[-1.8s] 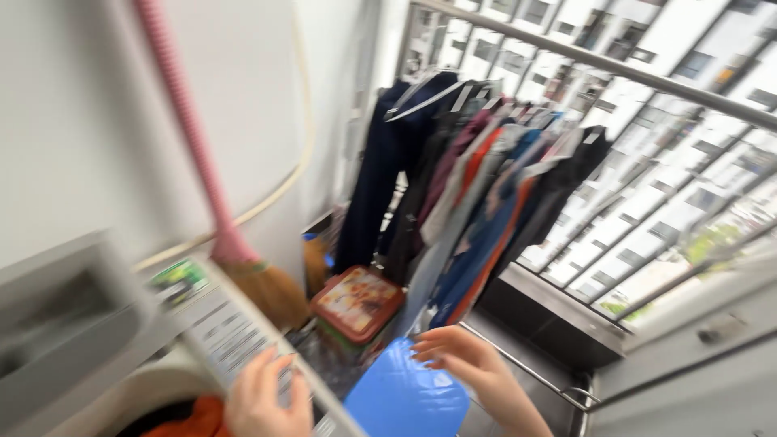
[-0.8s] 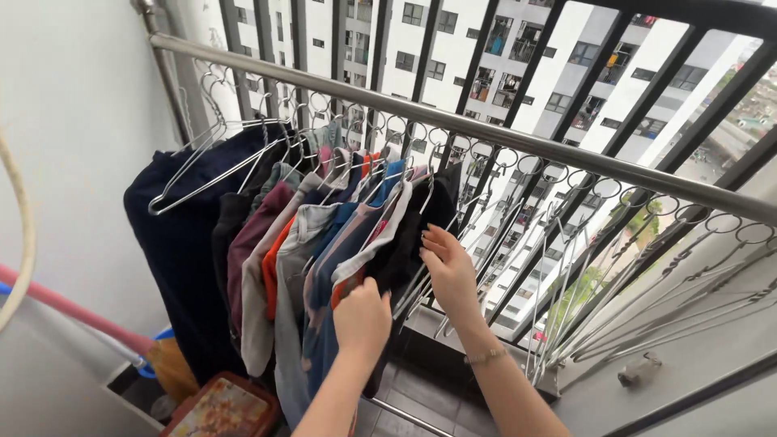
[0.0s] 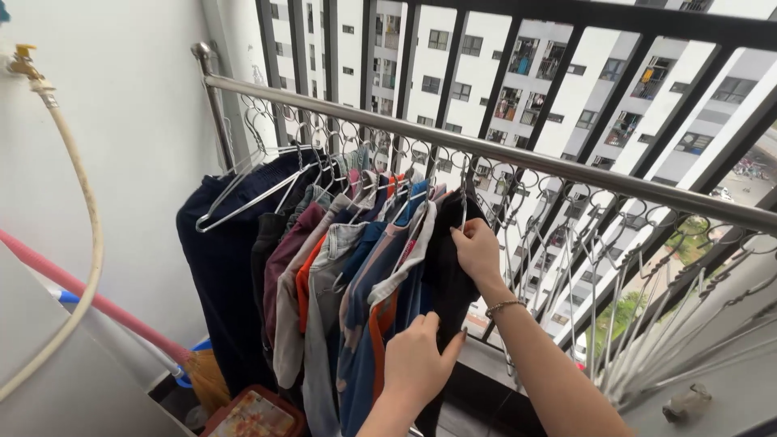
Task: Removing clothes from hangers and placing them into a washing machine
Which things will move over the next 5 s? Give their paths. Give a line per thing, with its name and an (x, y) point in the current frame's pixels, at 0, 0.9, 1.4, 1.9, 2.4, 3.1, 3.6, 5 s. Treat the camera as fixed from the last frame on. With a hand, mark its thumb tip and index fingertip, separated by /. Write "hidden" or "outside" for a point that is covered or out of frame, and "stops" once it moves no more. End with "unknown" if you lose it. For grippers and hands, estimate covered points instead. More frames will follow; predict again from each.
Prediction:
black garment: (452, 285) (496, 409) outside outside outside outside outside outside
metal wire hanger: (464, 216) (492, 331) outside outside outside outside outside outside
left hand: (462, 332)/(439, 339) (419, 360)/(410, 331) outside outside outside outside outside (303, 391)/(301, 358)
right hand: (455, 227)/(462, 236) (495, 366)/(502, 371) outside outside outside (516, 434)/outside (548, 423)/outside outside

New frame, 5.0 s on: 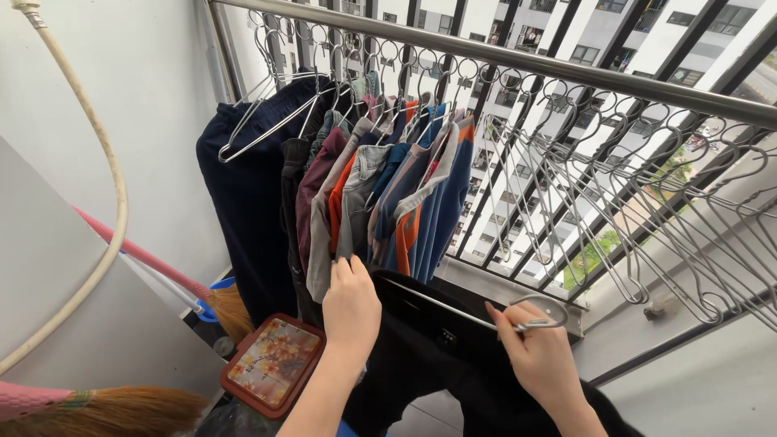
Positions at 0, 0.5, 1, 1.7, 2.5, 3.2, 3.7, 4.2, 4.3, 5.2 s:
black garment: (443, 358) (435, 360) (427, 363) (411, 357) (452, 295) (429, 296) (399, 347) (378, 364) (380, 366) outside
metal wire hanger: (492, 324) (489, 339) (511, 325) (524, 274) (506, 205) (464, 182) (464, 182) (464, 182) (464, 182) hidden
left hand: (356, 286)/(352, 259) (338, 280)/(350, 282) (314, 300)/(324, 292) (389, 295)/(389, 306) (413, 263)/(413, 277) (395, 257)/(392, 272) (404, 285)/(384, 307) outside/(340, 342) (373, 421)/(337, 383) outside
right hand: (492, 311)/(515, 343) (489, 327)/(515, 356) (558, 334)/(542, 324) (563, 270)/(550, 298) (500, 126)/(507, 144) (494, 138)/(506, 148) (427, 321)/(435, 320) (407, 321)/(397, 307) (434, 348)/(418, 309) outside

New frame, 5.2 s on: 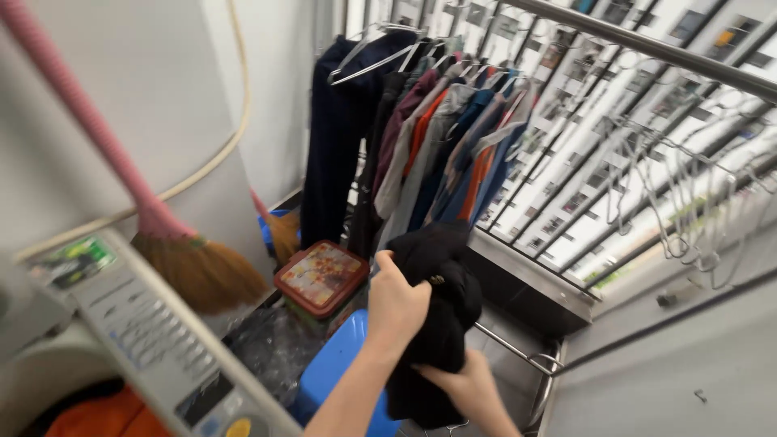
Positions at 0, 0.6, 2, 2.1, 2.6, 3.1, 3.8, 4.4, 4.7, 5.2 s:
black garment: (439, 316) outside outside outside outside outside hidden hidden hidden hidden
left hand: (421, 282)/(396, 258) outside/(403, 414) outside outside outside outside (458, 314)/(450, 308) (482, 213)/(474, 216) (499, 168)/(483, 164) (499, 145)/(490, 147)
right hand: (421, 370)/(436, 370) outside outside outside outside outside (530, 299)/(522, 291) (537, 201)/(529, 194) (542, 139)/(540, 126) (529, 96)/(527, 93)

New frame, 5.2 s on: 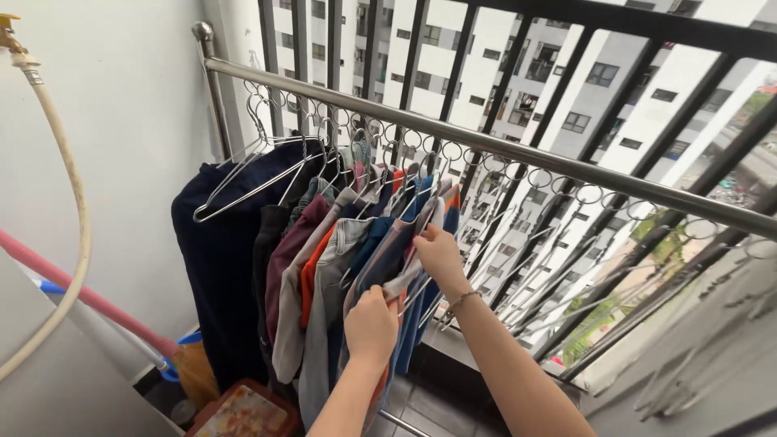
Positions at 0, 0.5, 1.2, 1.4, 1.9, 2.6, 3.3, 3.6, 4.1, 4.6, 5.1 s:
blue and orange collared shirt: (410, 297) (420, 300) (442, 300) (442, 299) (438, 307) outside outside outside outside outside outside
metal wire hanger: (433, 216) (438, 214) (450, 217) (449, 216) (444, 222) (518, 405) outside outside outside outside outside
left hand: (395, 300)/(383, 304) (422, 310)/(410, 316) (459, 329)/(440, 332) (458, 330)/(441, 332) (461, 349)/(438, 346) (461, 432)/(430, 363) outside outside outside outside outside
right hand: (419, 238)/(422, 226) (432, 222)/(428, 231) (449, 224)/(440, 231) (448, 224)/(439, 229) (443, 232)/(435, 240) (538, 428)/(520, 435) outside outside outside outside outside

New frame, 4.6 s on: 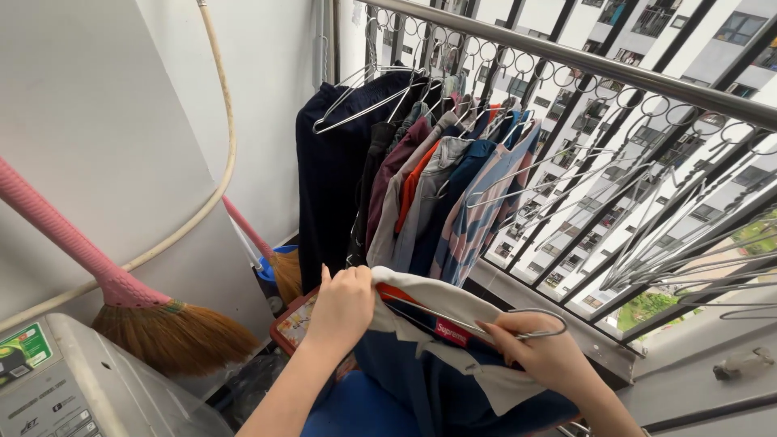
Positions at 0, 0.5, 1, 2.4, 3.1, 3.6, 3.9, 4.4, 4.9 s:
blue and orange collared shirt: (443, 376) (442, 365) (453, 354) (467, 300) (477, 273) (477, 273) (465, 279) (424, 339) (442, 302)
metal wire hanger: (483, 331) (496, 329) (491, 298) (575, 217) (555, 187) (554, 191) (547, 185) hidden hidden
left hand: (370, 282)/(366, 290) (365, 279)/(360, 298) (388, 300)/(389, 316) (454, 278)/(445, 293) (462, 254)/(453, 269) (463, 253)/(455, 267) (456, 243)/(446, 259) (450, 263)/(428, 280) outside/(357, 335)
right hand: (485, 327)/(505, 358) (504, 324)/(526, 355) (538, 303)/(544, 332) (579, 168)/(570, 181) (564, 130)/(554, 152) (561, 148)/(550, 159) (552, 184)/(556, 163) (423, 340)/(447, 280) (469, 277)/(477, 252)

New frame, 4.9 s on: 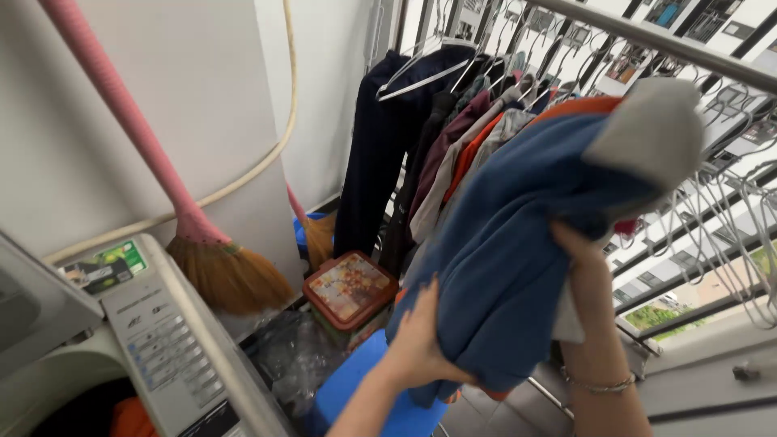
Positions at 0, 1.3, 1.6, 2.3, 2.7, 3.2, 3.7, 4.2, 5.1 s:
blue and orange collared shirt: (522, 249) outside outside outside outside outside outside outside outside
left hand: (476, 387)/(431, 275) outside/(438, 374) outside outside outside outside outside outside outside

